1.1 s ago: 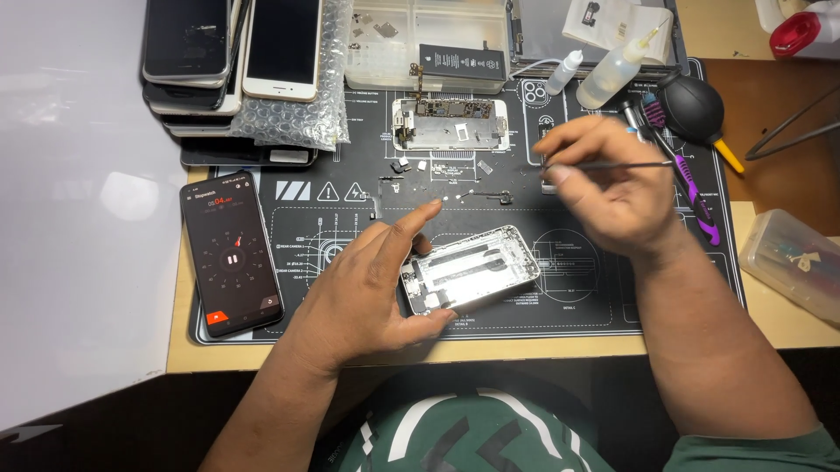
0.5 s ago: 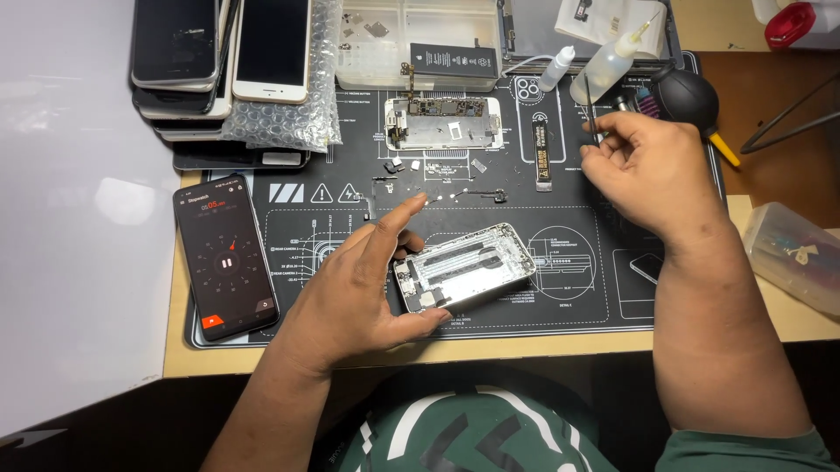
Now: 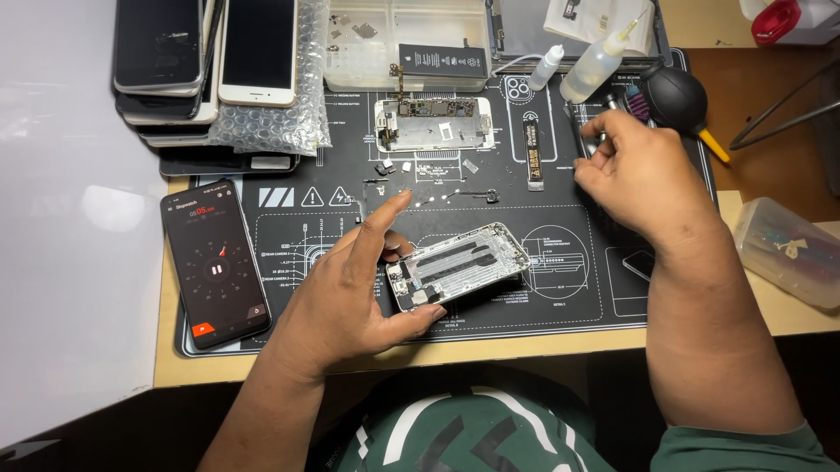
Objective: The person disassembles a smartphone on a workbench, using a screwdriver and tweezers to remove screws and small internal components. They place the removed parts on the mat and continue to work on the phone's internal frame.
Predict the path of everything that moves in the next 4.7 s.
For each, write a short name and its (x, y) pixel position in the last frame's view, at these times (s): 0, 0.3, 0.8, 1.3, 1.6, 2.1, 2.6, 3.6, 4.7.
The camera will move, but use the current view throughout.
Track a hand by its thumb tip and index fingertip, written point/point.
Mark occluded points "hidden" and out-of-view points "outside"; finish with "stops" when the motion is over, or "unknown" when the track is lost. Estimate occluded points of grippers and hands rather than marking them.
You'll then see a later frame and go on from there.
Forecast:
silver tweezers: hidden (579, 137) (617, 114) (447, 276) (439, 284) stops
right hand: (583, 164)/(585, 141) (591, 155)/(594, 145) (620, 131)/(632, 135) (462, 289)/(457, 274) (452, 291)/(450, 288) (452, 292)/(447, 289) (437, 305)/(467, 302) (448, 307)/(472, 321) (449, 301)/(472, 323)

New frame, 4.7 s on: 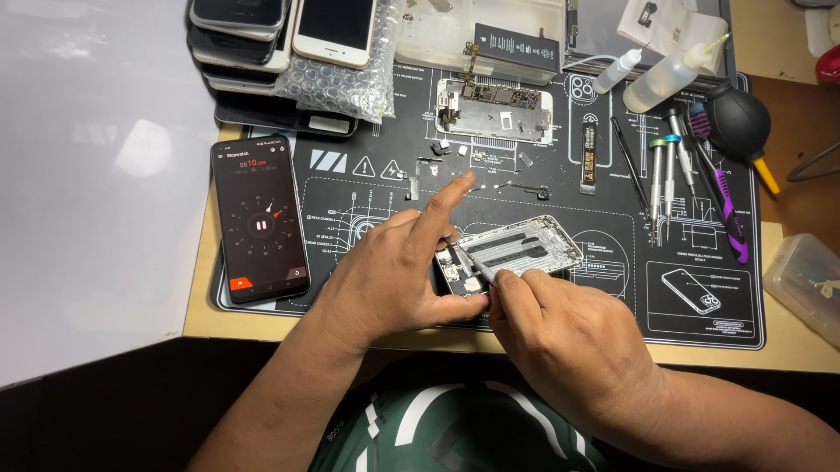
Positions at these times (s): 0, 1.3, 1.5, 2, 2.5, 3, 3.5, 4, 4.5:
left hand: (486, 310)/(470, 178) (487, 301)/(469, 175) (480, 301)/(469, 177) (494, 300)/(464, 172) (486, 288)/(465, 170) stops
right hand: (502, 290)/(524, 315) (508, 277)/(527, 308) (503, 291)/(505, 291) (488, 284)/(526, 302) (502, 278)/(523, 288) (501, 278)/(519, 283) (489, 279)/(519, 287) (502, 284)/(521, 291) (495, 275)/(527, 286)

